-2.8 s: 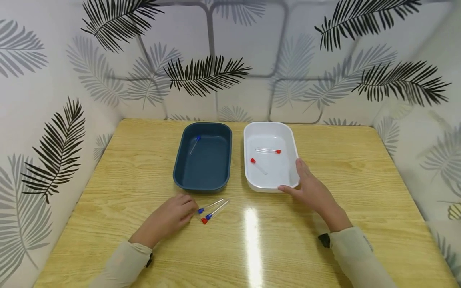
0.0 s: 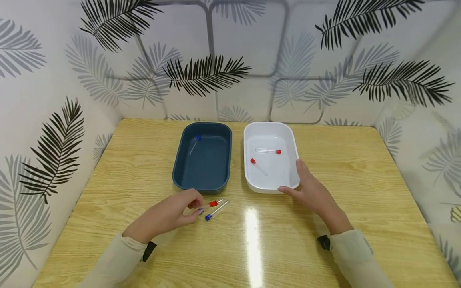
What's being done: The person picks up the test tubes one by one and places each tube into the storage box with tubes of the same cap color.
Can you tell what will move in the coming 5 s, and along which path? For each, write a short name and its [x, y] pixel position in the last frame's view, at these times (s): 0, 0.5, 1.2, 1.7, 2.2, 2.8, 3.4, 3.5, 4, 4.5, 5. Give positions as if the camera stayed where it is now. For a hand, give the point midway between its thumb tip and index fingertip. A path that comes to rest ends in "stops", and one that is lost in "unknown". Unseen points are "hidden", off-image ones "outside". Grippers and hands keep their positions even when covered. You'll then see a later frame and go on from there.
clear test tube with red cap: [203, 207] [212, 195] [231, 170] [250, 155] [264, 147] [276, 151] [279, 155] [280, 155] [280, 158] stops
left hand: [205, 205] [213, 193] [233, 169] [251, 158] [265, 149] [276, 151] [279, 155] [279, 156] [279, 159] stops

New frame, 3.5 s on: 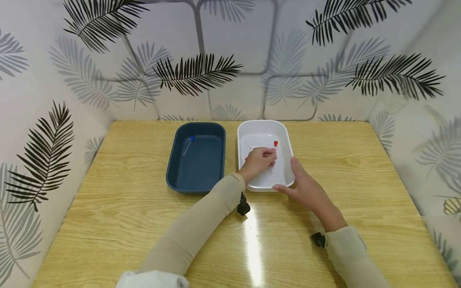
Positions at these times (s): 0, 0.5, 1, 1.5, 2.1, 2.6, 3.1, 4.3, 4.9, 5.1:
clear test tube with red cap: [274, 154] [274, 156] [274, 158] [274, 159] [275, 161] [276, 166] stops
left hand: [273, 154] [273, 157] [273, 159] [272, 161] [273, 163] [273, 161] [273, 159] [238, 144] [190, 154] [184, 163]

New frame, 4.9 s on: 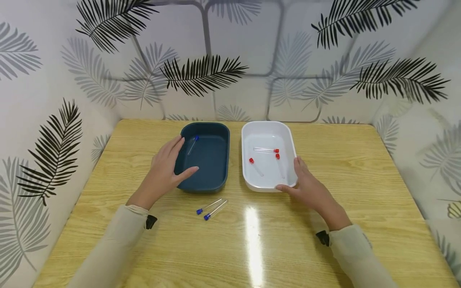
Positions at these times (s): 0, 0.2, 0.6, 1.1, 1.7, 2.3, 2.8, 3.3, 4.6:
clear test tube with blue cap: [216, 210] [216, 210] [216, 210] [216, 210] [216, 210] [214, 210] [216, 215] [216, 216] [224, 187]
left hand: [195, 153] [189, 161] [190, 168] [192, 171] unknown
right hand: [283, 169] [283, 169] [280, 171] [254, 184] [228, 208] [218, 206] [218, 209] [217, 210] [225, 186]

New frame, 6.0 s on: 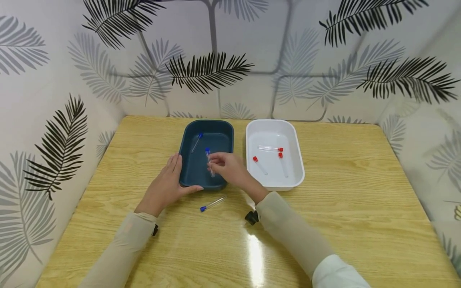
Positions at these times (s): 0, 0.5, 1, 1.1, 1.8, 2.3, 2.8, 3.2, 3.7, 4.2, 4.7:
clear test tube with blue cap: [210, 162] [203, 164] [200, 166] [199, 167] [198, 170] [193, 173] stops
right hand: [211, 160] [204, 160] [202, 163] [202, 165] [200, 167] [200, 166] [201, 163] [201, 160] [200, 157] [198, 154] [200, 153]

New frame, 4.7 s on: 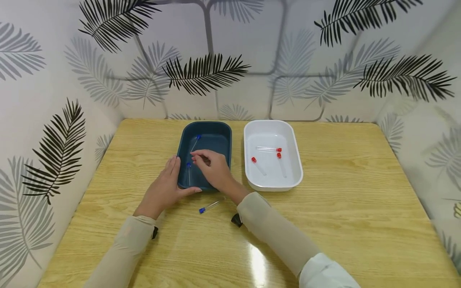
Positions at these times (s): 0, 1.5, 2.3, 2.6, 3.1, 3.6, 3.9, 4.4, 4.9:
clear test tube with blue cap: [210, 206] [211, 206] [212, 207] [211, 207] [212, 207] [213, 210] [215, 212] [223, 201] [232, 181]
right hand: [198, 154] [213, 205] [210, 204] [212, 205] [212, 203] [214, 204] [217, 207] [222, 197] [229, 178]

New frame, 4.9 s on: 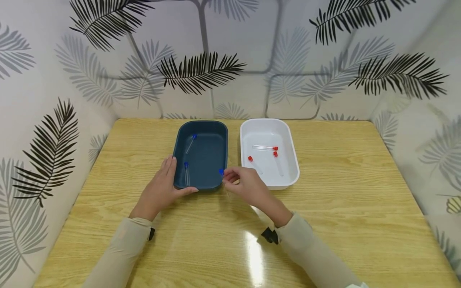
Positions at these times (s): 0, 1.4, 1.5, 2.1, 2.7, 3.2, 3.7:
clear test tube with blue cap: [229, 181] [215, 165] [214, 164] [204, 165] [201, 168] [199, 170] [198, 173]
right hand: [225, 177] [216, 158] [215, 158] [205, 159] [202, 161] [200, 168] [200, 170]

